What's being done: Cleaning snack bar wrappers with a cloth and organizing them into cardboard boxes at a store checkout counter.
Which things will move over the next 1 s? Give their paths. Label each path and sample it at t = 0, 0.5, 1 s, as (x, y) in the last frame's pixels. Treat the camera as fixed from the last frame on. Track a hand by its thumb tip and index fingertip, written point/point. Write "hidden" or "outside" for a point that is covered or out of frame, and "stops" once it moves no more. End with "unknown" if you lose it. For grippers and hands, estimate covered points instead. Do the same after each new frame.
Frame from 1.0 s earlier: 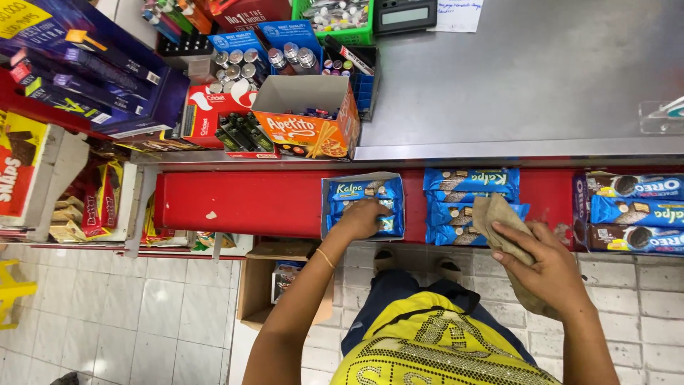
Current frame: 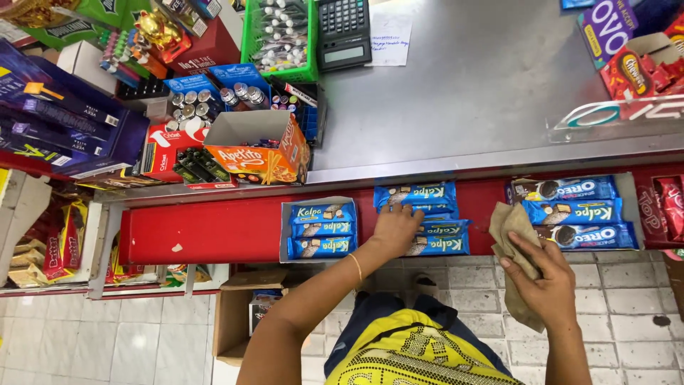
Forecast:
beige cloth: (517, 260) (497, 241) (388, 239)
blue Kalpa snack bar: (432, 228) (409, 228) (380, 241)
left hand: (412, 227)/(414, 215) (405, 237)/(417, 229) (345, 234)/(386, 240)
right hand: (502, 264)/(512, 235) (488, 244)/(494, 215) (396, 261)/(386, 245)

